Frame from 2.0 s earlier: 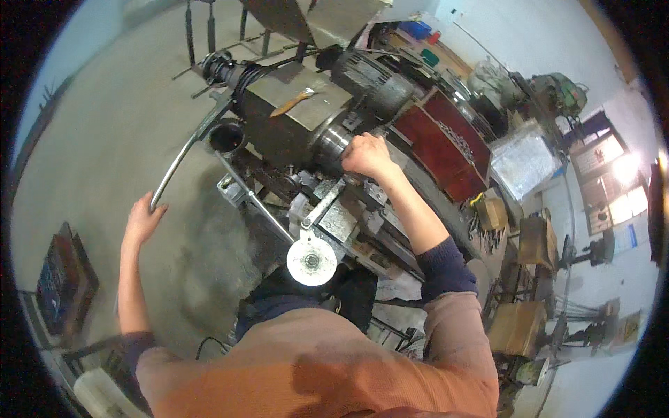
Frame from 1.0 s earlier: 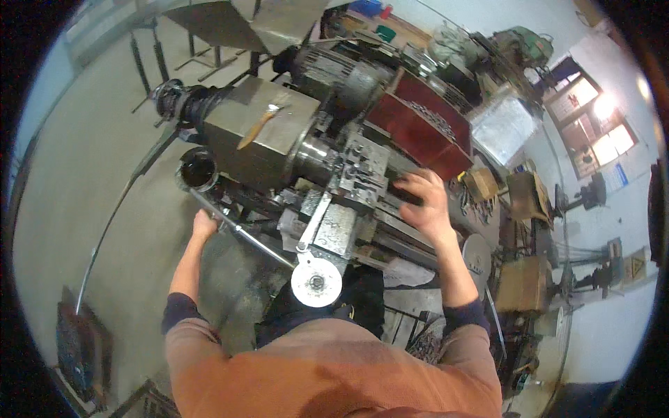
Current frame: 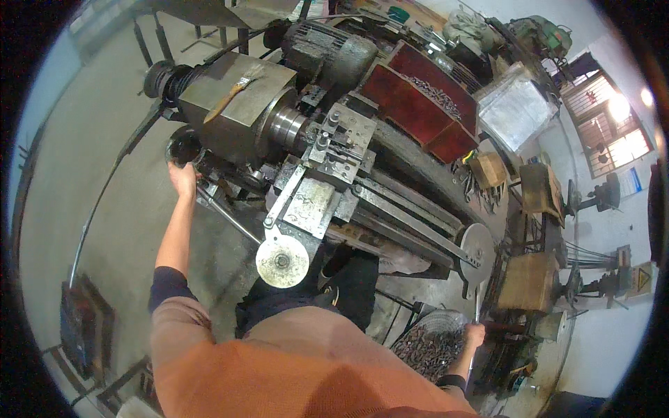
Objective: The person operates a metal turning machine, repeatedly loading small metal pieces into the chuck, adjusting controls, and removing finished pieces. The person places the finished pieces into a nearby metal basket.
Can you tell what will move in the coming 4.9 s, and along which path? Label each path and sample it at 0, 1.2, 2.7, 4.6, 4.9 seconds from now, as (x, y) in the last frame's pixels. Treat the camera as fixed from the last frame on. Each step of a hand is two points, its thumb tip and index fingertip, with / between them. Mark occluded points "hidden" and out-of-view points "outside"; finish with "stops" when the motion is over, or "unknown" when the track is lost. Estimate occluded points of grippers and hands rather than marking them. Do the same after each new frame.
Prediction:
long curved steel clamping lever: (110, 180) (110, 180) (110, 180) (147, 155) (117, 205)
steel feed lever with white disc: (225, 216) (209, 213) (191, 259) (206, 258) (206, 258)
steel feed lever with large grey disc: (478, 311) (489, 309) (494, 300) (500, 317) (500, 317)
sliding steel tool carriage: (341, 146) (342, 148) (332, 161) stops
small cylindrical metal piece: hidden hidden (289, 135) (272, 121) (264, 133)
left hand: (189, 163)/(180, 157) (169, 177)/(168, 176) (145, 235)/(141, 235) (155, 179)/(155, 183) (265, 130)/(282, 145)
right hand: (472, 325)/(477, 327) (487, 311)/(490, 315) (494, 303)/(498, 306) (293, 158)/(282, 141) (289, 178)/(276, 156)

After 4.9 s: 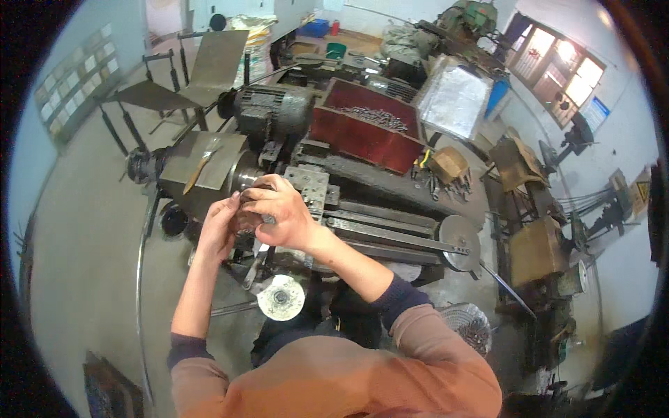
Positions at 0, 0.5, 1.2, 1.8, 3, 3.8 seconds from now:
long curved steel clamping lever: (141, 256) (141, 256) (141, 256) (140, 252) (114, 253) (114, 253)
steel feed lever with white disc: (225, 310) (225, 310) (225, 310) (225, 310) (225, 310) (209, 311)
steel feed lever with large grey disc: (507, 288) (507, 288) (507, 288) (507, 288) (507, 288) (478, 300)
small cylindrical metal piece: (239, 196) (255, 204) (280, 183) (281, 185) hidden hidden
left hand: (235, 193)/(251, 202) (240, 205)/(252, 207) (179, 222)/(179, 217) (143, 296)/(136, 294) (183, 269)/(178, 263) (157, 293)/(157, 293)
right hand: (262, 226)/(247, 211) (262, 234)/(246, 219) (281, 187)/(278, 180) (274, 192)/(279, 187) (477, 248)/(478, 241) (476, 309)/(481, 307)

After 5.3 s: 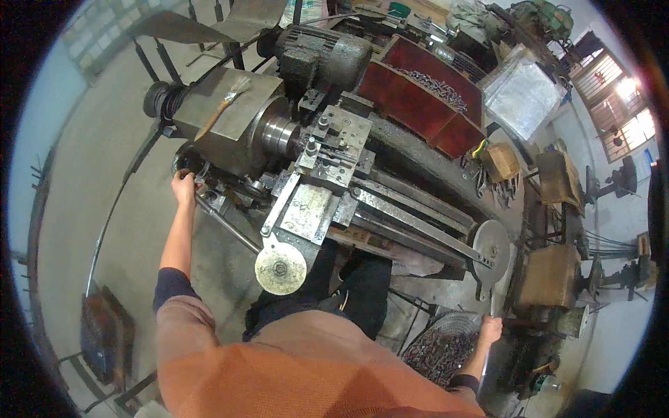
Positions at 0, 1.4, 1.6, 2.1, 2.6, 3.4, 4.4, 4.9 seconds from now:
long curved steel clamping lever: (118, 196) (118, 196) (118, 196) (118, 196) (118, 196) (144, 203) (139, 212) (139, 212)
steel feed lever with large grey disc: (491, 317) (521, 311) stops
small cylindrical metal piece: hidden (283, 138) (283, 138) (283, 138) (283, 138) (284, 137) (359, 280) (341, 306)
left hand: (191, 172)/(190, 170) (210, 203)/(209, 199) (210, 207)/(208, 203) (178, 238)/(178, 234) (173, 226)/(174, 219) (149, 238)/(141, 248) (347, 261)/(344, 258) (334, 269)/(339, 280)
right hand: (487, 317)/(492, 322) (495, 261)/(497, 247) (419, 166)/(409, 147) (313, 123)/(315, 117) (313, 111)/(308, 100) (298, 137)/(304, 128) (365, 289)/(351, 264) (353, 309)/(346, 289)

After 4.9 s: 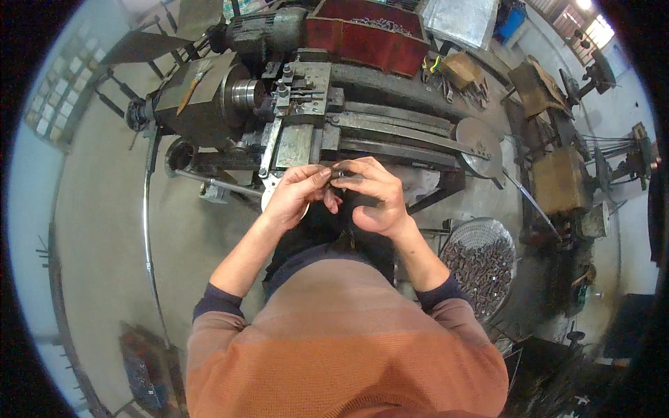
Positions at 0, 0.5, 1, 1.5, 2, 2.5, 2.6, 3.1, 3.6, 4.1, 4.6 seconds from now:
long curved steel clamping lever: (145, 225) (145, 225) (145, 225) (145, 225) (145, 225) (145, 225) (145, 225) (145, 225) (145, 225) (145, 225) (152, 202)
small cylindrical metal piece: (334, 173) (344, 170) (396, 60) (474, 76) (503, 236) hidden hidden hidden hidden hidden hidden
small cylindrical metal piece: hidden hidden hidden hidden hidden hidden hidden (406, 155) (318, 136) (265, 97) (267, 99)
left hand: (327, 171)/(336, 184) (332, 174)/(346, 188) (215, 170)/(218, 164) (216, 188)/(214, 187) (211, 170)/(207, 167) (220, 170)/(215, 163) (228, 170)/(228, 165) (283, 134)/(284, 124) (316, 134)/(311, 145) (188, 146)/(191, 150) (157, 246)/(150, 246)
right hand: (358, 207)/(343, 184) (364, 203)/(348, 181) (400, 91)/(393, 79) (478, 106)/(474, 88) (496, 244)/(498, 239) (473, 238)/(477, 238) (476, 242)/(480, 242) (411, 192)/(404, 158) (343, 158)/(323, 147) (281, 107)/(274, 102) (277, 102)/(271, 100)

